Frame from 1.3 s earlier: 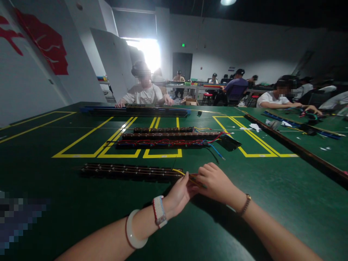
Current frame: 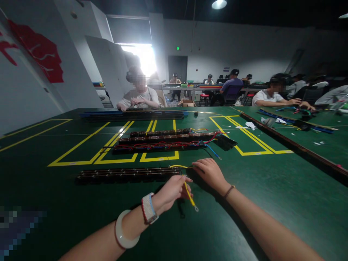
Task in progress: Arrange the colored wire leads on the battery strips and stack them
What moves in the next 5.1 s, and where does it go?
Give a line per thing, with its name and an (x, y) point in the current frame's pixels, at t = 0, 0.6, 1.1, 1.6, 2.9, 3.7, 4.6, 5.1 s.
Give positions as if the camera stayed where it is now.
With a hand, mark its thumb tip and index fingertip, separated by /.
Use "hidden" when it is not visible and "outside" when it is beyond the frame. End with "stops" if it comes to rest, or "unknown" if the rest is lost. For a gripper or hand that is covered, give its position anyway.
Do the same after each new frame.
black battery strip with yellow wire leads: (128, 175) (128, 175) (128, 177) (123, 176) (122, 176) (123, 175) (122, 175) (117, 174)
left hand: (187, 177)/(191, 181) (194, 186)/(182, 204) (199, 188)/(200, 198) (187, 175)/(191, 176) (187, 180)/(191, 181) (186, 182)/(183, 191) (188, 176)/(190, 183) (181, 172)/(185, 176)
right hand: (195, 169)/(192, 166) (189, 177)/(187, 166) (191, 177)/(192, 174) (190, 181)/(186, 178) (191, 170)/(189, 168) (185, 191)/(181, 172) (185, 174)/(187, 176) (185, 181)/(182, 180)

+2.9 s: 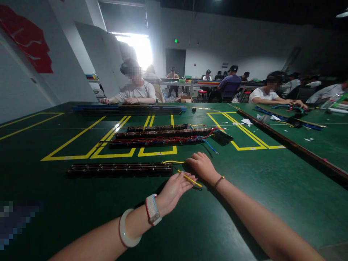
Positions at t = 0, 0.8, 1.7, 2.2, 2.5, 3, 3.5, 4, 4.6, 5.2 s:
left hand: (185, 173)/(189, 174) (185, 175)/(182, 183) (187, 169)/(188, 176) (180, 165)/(183, 169) (180, 167)/(183, 170) (180, 165)/(186, 169) (180, 168)/(184, 174) (179, 174)/(176, 184) (178, 174)/(177, 185) (182, 167)/(187, 171)
right hand: (189, 164)/(187, 162) (183, 183)/(180, 165) (183, 168)/(185, 169) (183, 174)/(180, 173) (185, 178)/(184, 173) (190, 162)/(187, 162) (189, 162)/(187, 162) (189, 162)/(186, 161) (187, 174)/(181, 160) (186, 172)/(182, 171)

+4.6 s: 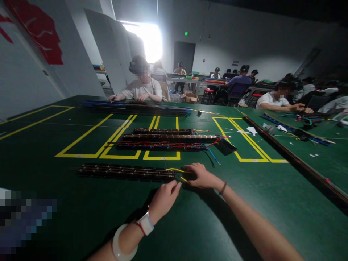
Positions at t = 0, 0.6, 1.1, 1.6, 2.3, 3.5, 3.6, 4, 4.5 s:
left hand: (181, 185)/(179, 194) (185, 178)/(189, 182) (185, 175)/(189, 178) (184, 175)/(188, 181) (182, 179)/(185, 183) (181, 186)/(178, 190) (180, 186)/(178, 190) (181, 183)/(180, 190) (185, 180)/(188, 186)
right hand: (188, 184)/(184, 168) (188, 182)/(185, 179) (190, 185)/(189, 180) (192, 188)/(195, 192) (192, 174)/(191, 176) (191, 183)/(187, 179) (189, 184)/(185, 179) (183, 191)/(182, 169) (186, 177)/(186, 177)

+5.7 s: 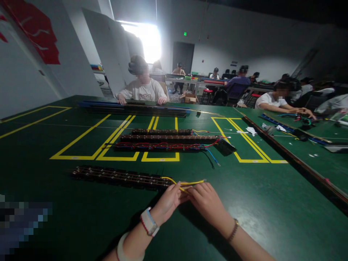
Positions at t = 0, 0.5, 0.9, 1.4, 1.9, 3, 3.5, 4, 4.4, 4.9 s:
left hand: (182, 182)/(187, 183) (180, 180)/(186, 186) (181, 181)/(185, 187) (184, 184)/(185, 192) (183, 187)/(181, 197) (184, 183)/(190, 188) (182, 181)/(187, 185) (182, 182)/(188, 183) (182, 181)/(186, 186) (185, 186)/(187, 188)
right hand: (191, 196)/(189, 194) (192, 176)/(187, 175) (188, 177)/(184, 175) (195, 176)/(191, 171) (193, 178)/(188, 175) (186, 180)/(185, 181) (184, 194)/(180, 191) (188, 199)/(185, 193) (193, 182)/(186, 175) (189, 180)/(183, 174)

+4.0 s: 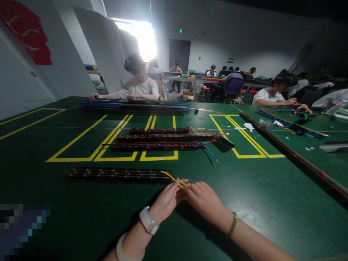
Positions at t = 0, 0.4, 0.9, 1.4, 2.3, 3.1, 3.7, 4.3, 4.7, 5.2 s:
left hand: (181, 180)/(187, 181) (180, 178)/(185, 184) (184, 184)/(186, 186) (180, 186)/(179, 192) (183, 185)/(181, 195) (181, 181)/(187, 184) (179, 179)/(185, 181) (179, 178)/(184, 182) (181, 181)/(184, 183) (184, 183)/(185, 187)
right hand: (188, 196)/(184, 190) (192, 179)/(185, 173) (188, 178)/(182, 172) (192, 176)/(185, 170) (183, 187)/(182, 170) (185, 178)/(183, 179) (182, 195)/(177, 188) (189, 190)/(182, 184) (189, 174)/(182, 169) (189, 176)/(182, 167)

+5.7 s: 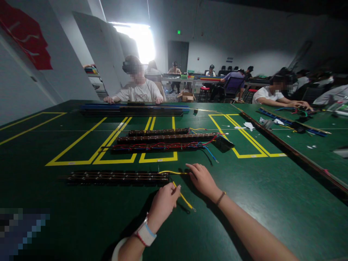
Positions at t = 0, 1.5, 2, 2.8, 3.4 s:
black battery strip with yellow wire leads: (119, 178) (130, 168) (143, 157) stops
left hand: (181, 186)/(178, 196) (188, 198)/(184, 208) (178, 177)/(177, 175) (161, 158)/(156, 143) (161, 160)/(158, 144)
right hand: (191, 174)/(186, 166) (171, 167)/(175, 161) (181, 145)/(182, 138) (171, 140)/(173, 135) (171, 140)/(172, 138)

